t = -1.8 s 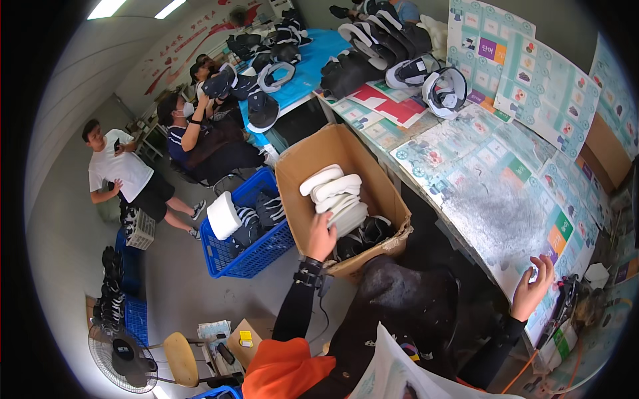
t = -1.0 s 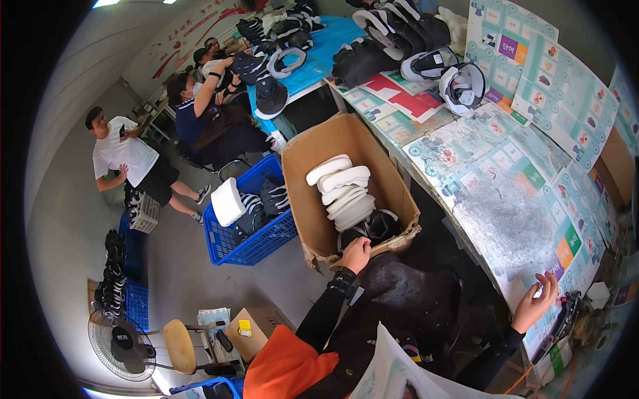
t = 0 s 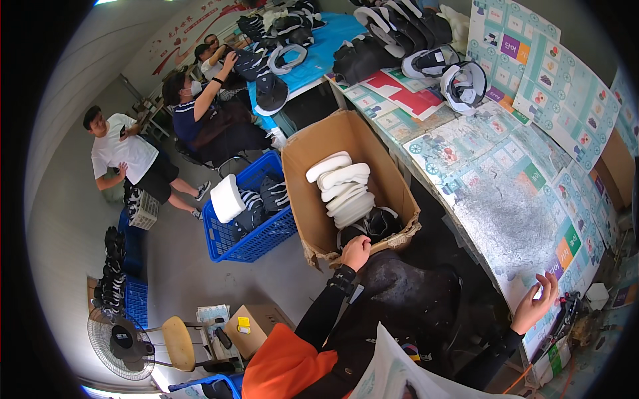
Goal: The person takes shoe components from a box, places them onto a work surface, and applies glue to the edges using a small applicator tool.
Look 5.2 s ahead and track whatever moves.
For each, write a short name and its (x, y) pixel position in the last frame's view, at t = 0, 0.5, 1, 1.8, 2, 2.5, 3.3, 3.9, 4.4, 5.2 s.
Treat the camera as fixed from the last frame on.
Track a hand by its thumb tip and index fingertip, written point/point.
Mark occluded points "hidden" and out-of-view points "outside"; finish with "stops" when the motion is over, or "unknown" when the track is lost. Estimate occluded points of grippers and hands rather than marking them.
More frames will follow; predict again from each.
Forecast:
right hand: (539, 286)/(540, 279) (538, 287)/(539, 281) (493, 298)/(487, 277) (408, 328)/(368, 323) (394, 318)/(349, 302) (369, 248)/(371, 242) (526, 294)/(530, 286) (526, 291)/(526, 284) stops

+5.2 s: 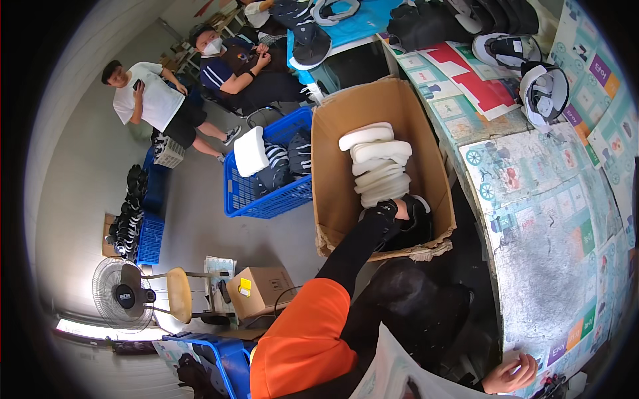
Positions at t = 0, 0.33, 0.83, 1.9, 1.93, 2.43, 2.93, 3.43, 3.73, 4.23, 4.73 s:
left hand: (408, 222)/(401, 213) (413, 229)/(403, 222) (432, 188)/(427, 210) (407, 243)/(404, 234) (409, 243)/(406, 235) (410, 237)/(408, 230) (411, 235)/(410, 230) (382, 78)/(357, 61) (321, 37)/(308, 36) (393, 167)/(390, 151) (411, 202)/(408, 188)

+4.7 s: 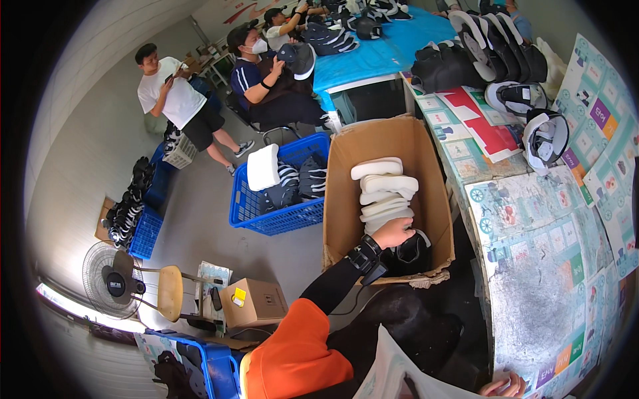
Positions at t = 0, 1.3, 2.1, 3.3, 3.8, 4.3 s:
left hand: (414, 233)/(412, 220) (365, 51)/(334, 36) (397, 191)/(397, 178) (429, 222)/(447, 222) (410, 248)/(409, 250) (402, 254)/(398, 253)

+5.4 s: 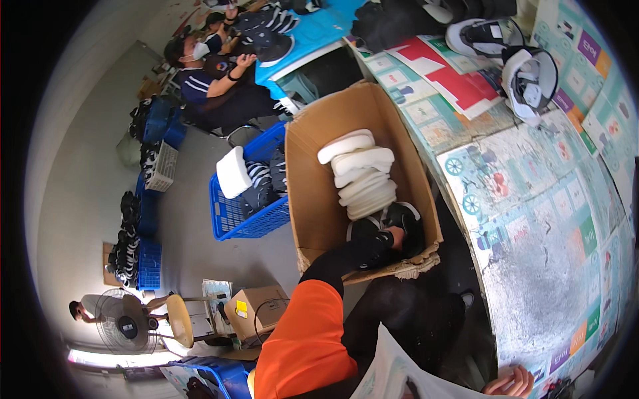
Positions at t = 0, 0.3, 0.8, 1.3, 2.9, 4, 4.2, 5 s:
left hand: (403, 251)/(397, 241) (402, 248)/(400, 238) (396, 248)/(395, 241) (396, 251)/(393, 241) (290, 44)/(283, 32) (396, 225)/(378, 226) (396, 231)/(381, 233) (383, 213)/(380, 217)

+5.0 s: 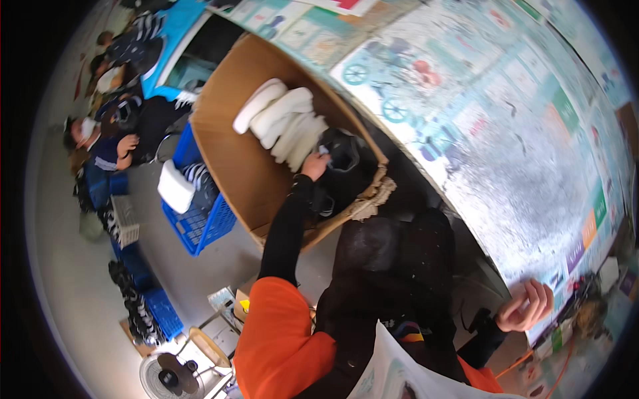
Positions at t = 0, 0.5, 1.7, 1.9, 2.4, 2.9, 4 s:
black shoe upper with white lining: (342, 155) (346, 154) (338, 261) (336, 272) (357, 264) (361, 259) (365, 256)
left hand: (327, 155)/(326, 161) (341, 161)/(337, 166) (275, 268)/(285, 270) (277, 289)/(285, 282) (333, 300)/(326, 287) (293, 248)/(299, 235) (295, 210)/(265, 201)
right hand: (529, 291)/(532, 280) (526, 300)/(531, 289) (385, 322)/(352, 331) (379, 300)/(351, 295) (382, 293)/(380, 276) (397, 291)/(399, 293) (395, 286)/(398, 288)

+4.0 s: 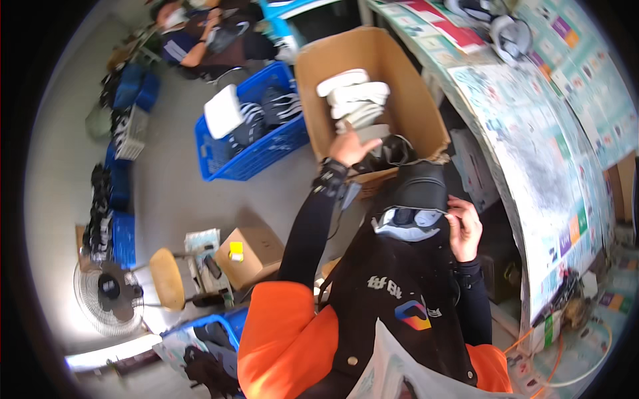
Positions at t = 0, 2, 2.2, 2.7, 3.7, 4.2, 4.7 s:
black shoe upper with white lining: (414, 199) (418, 209) (418, 208) (435, 197) (469, 183) (501, 189) (495, 173)
left hand: (377, 142)/(348, 131) (401, 187)/(400, 187) (404, 186)/(403, 186) (437, 172)/(435, 167) (439, 57)/(436, 44) (481, 150)/(478, 165) (467, 117)/(461, 104)
right hand: (447, 211)/(450, 212) (449, 204)/(451, 204) (450, 197)/(450, 197) (472, 192)/(466, 162) (502, 186)/(500, 179) (500, 204)/(496, 196) (494, 201)/(492, 185)

